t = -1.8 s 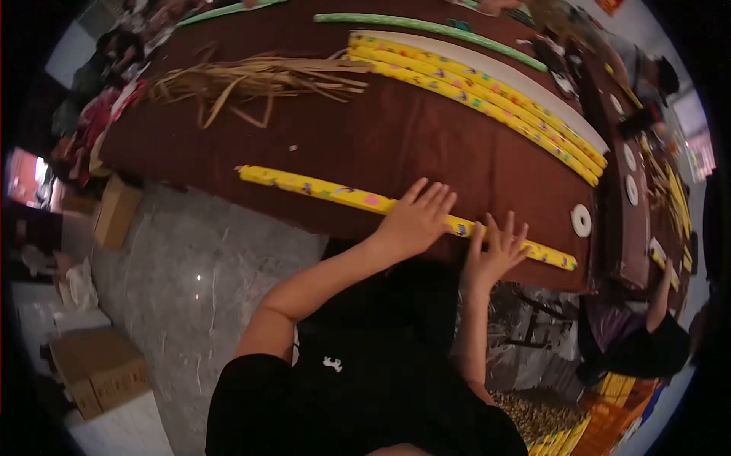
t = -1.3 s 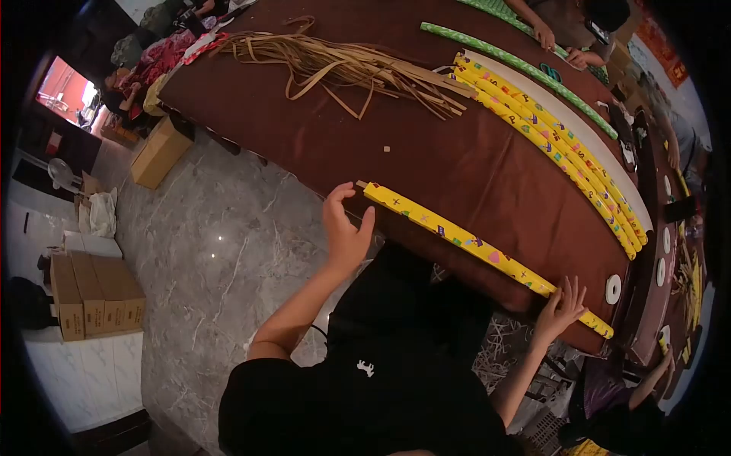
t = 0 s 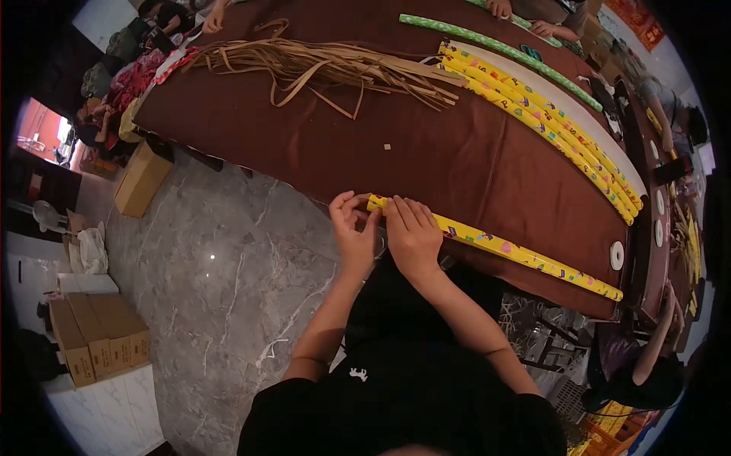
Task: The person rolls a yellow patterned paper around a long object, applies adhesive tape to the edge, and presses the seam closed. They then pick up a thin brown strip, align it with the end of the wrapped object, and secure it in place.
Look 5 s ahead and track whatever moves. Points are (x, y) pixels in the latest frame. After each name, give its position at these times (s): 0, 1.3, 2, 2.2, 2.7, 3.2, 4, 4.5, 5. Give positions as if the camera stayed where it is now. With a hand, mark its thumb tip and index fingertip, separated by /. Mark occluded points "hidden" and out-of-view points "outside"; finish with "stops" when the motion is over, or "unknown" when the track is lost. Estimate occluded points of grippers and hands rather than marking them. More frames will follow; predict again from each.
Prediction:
yellow patterned wrapped tube: (500, 246) (505, 247) (508, 249) (517, 251) (523, 255) (514, 250) stops
left hand: (377, 210)/(353, 192) (372, 205)/(351, 178) (374, 202)/(355, 175) (374, 200)/(356, 176) (374, 202)/(357, 181) (374, 201)/(356, 178) (376, 202)/(362, 180) (343, 185)/(363, 177) (341, 188)/(364, 180)
right hand: (392, 217)/(392, 200) (383, 231)/(392, 206) (481, 266)/(500, 241) (519, 278)/(546, 257) (531, 254)/(547, 242) (521, 257)/(541, 238) (374, 264)/(406, 208) (349, 260)/(371, 206) (341, 274)/(350, 221)

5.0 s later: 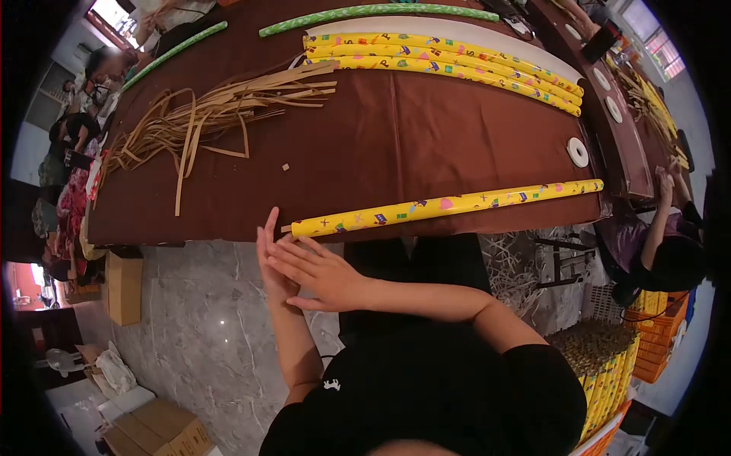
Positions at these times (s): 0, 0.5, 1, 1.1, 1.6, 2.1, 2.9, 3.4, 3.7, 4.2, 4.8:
yellow patterned wrapped tube: (448, 205) (442, 206) (442, 207) (443, 207) (445, 207) (454, 206) (449, 207) (450, 206) (450, 205) (463, 201) (449, 203)
left hand: (255, 230)/(277, 210) (309, 231)/(282, 207) (319, 229)/(286, 202) (321, 229)/(286, 201) (315, 233)/(277, 202) (307, 230)/(280, 203) (317, 230)/(285, 202) (318, 229)/(288, 201) (318, 227)/(288, 200) (318, 226)/(291, 197) (305, 225)/(287, 201)
right hand: (289, 306)/(269, 259) (343, 241)/(348, 201) (342, 245)/(350, 200) (343, 245)/(352, 200) (336, 254)/(328, 220) (336, 261)/(323, 227) (367, 255)/(377, 209) (457, 232)/(488, 198) (461, 232)/(480, 196) (501, 221)/(519, 191) (482, 197)/(504, 174)

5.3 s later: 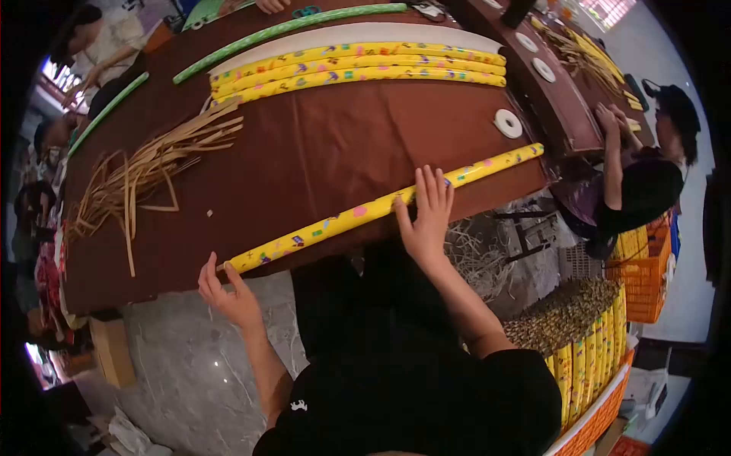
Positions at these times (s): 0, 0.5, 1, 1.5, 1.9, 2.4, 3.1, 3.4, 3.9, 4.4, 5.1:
yellow patterned wrapped tube: (386, 205) (359, 216) (361, 214) (363, 214) (364, 216) (367, 215) (369, 212) (371, 211) (393, 202) (421, 192) (434, 204)
left hand: (225, 266)/(213, 254) (228, 279)/(225, 278) (232, 273)/(227, 273) (235, 274)/(229, 273) (233, 275)/(230, 272) (234, 274)/(231, 275) (232, 275)/(230, 276) (228, 274)/(221, 275) (226, 275)/(220, 274) (222, 274)/(217, 271) (189, 276)/(182, 267)

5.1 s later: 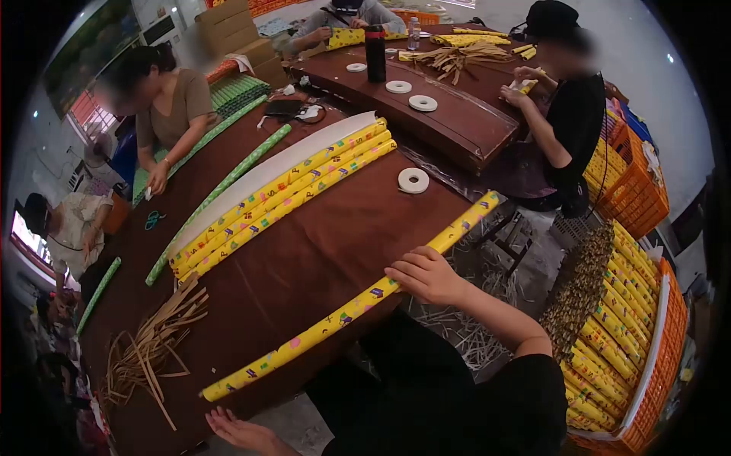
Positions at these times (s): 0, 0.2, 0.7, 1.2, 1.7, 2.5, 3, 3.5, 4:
yellow patterned wrapped tube: (360, 304) (298, 326) (237, 330) (242, 340) (286, 342) (266, 386) (300, 375) (377, 227) (473, 120)
left hand: (214, 419)/(208, 414) (220, 388)/(212, 362) (275, 339)/(250, 324) (271, 329)/(251, 313) (325, 347)/(295, 322) (141, 400)/(143, 384) (140, 382)/(141, 364) (347, 289)/(337, 251) (381, 296)/(376, 274)
right hand: (399, 287)/(388, 269) (387, 322)/(383, 300) (379, 343)/(373, 335) (390, 354)/(386, 341) (393, 342)/(389, 328) (404, 333)/(397, 317) (410, 311)/(411, 287) (416, 345)/(408, 327) (450, 129)/(451, 139)

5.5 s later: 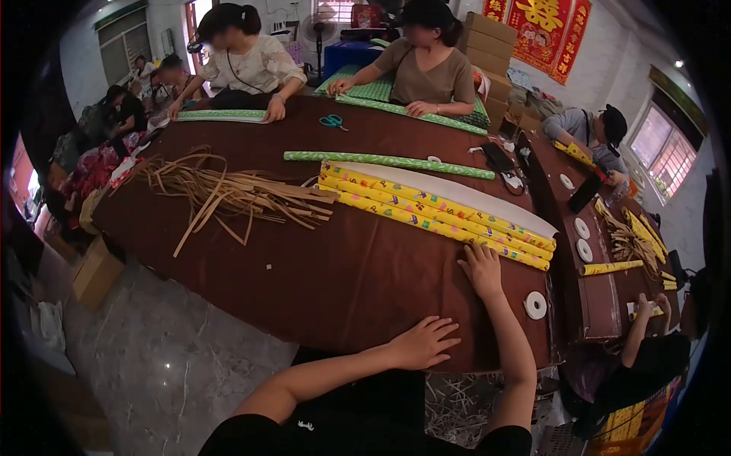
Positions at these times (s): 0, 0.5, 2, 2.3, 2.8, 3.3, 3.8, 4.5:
yellow patterned tube with loose white paper flap: (448, 206) (448, 206) (444, 211) (443, 210) (445, 195) (401, 251) (372, 326) (392, 345)
right hand: (462, 261)/(468, 245) (467, 251)/(473, 234) (472, 231)/(475, 221) (469, 225)/(475, 212) (487, 208)/(489, 191) (468, 305)/(475, 284) (430, 358)/(432, 340) (423, 360)/(427, 344)

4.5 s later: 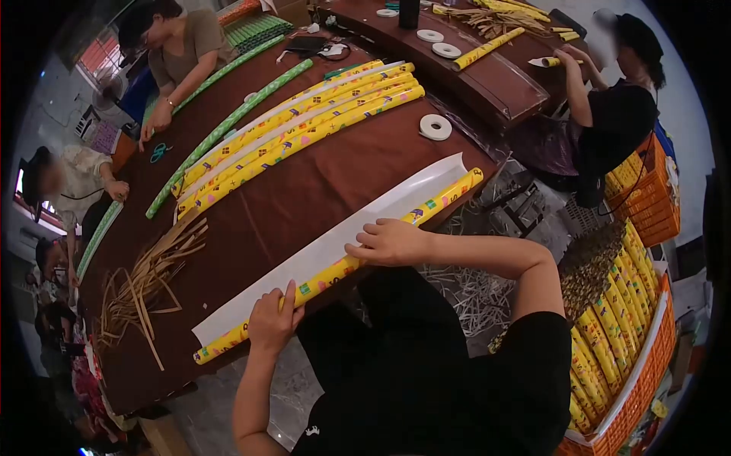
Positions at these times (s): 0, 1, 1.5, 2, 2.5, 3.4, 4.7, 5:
yellow patterned tube with loose white paper flap: (340, 270) (329, 277) (319, 279) (337, 264) (314, 275) (300, 291) (308, 288) (327, 279)
white tape roll: (435, 127) (435, 127) (435, 127) (435, 127) (430, 127) (245, 257) (229, 329) (227, 322)
left hand: (297, 304)/(292, 284) (308, 305)/(298, 284) (311, 298)/(298, 278) (314, 295)/(301, 273) (311, 295)/(297, 274) (313, 294)/(299, 279) (218, 347)/(215, 348) (211, 343)/(210, 346)
right hand: (368, 262)/(354, 248) (370, 261)/(354, 249) (374, 252)/(345, 241) (369, 256)/(360, 234) (418, 135)/(431, 126) (234, 240)/(232, 255) (234, 341)/(228, 327) (236, 334)/(224, 321)

